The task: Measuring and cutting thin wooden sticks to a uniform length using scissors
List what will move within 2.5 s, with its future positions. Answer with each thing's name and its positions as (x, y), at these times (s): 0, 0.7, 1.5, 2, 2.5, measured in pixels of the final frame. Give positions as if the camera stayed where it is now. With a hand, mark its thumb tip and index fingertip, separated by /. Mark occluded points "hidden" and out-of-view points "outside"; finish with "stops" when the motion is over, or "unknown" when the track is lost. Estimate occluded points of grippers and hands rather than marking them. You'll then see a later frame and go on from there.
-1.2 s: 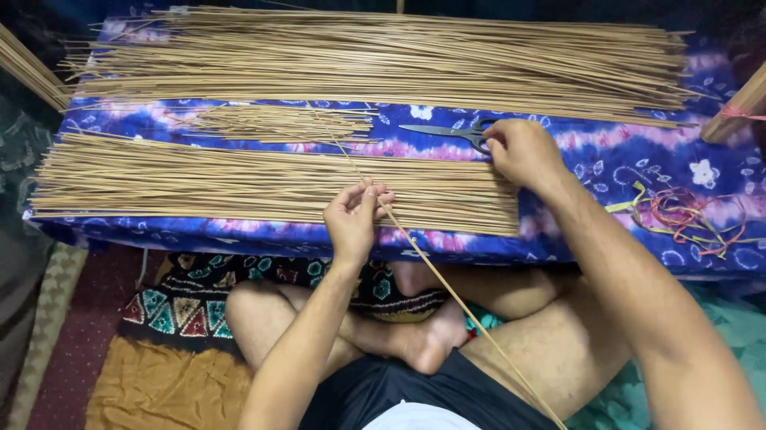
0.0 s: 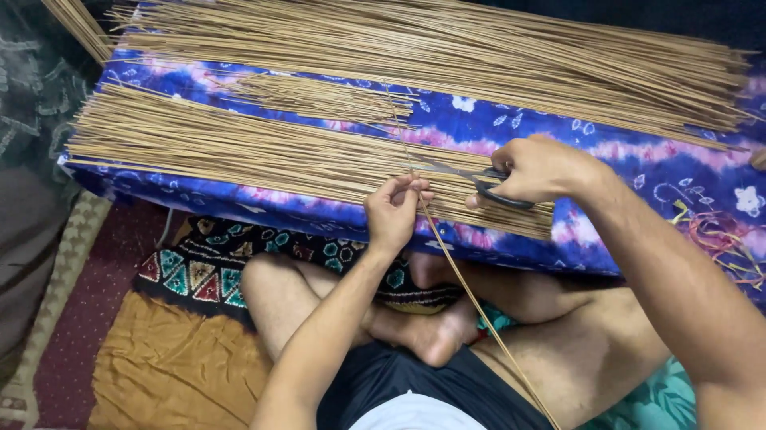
right hand: (480, 205)/(514, 193) (468, 195)/(500, 186) (461, 204)/(501, 187) (461, 204)/(499, 187) (467, 200)/(502, 185)

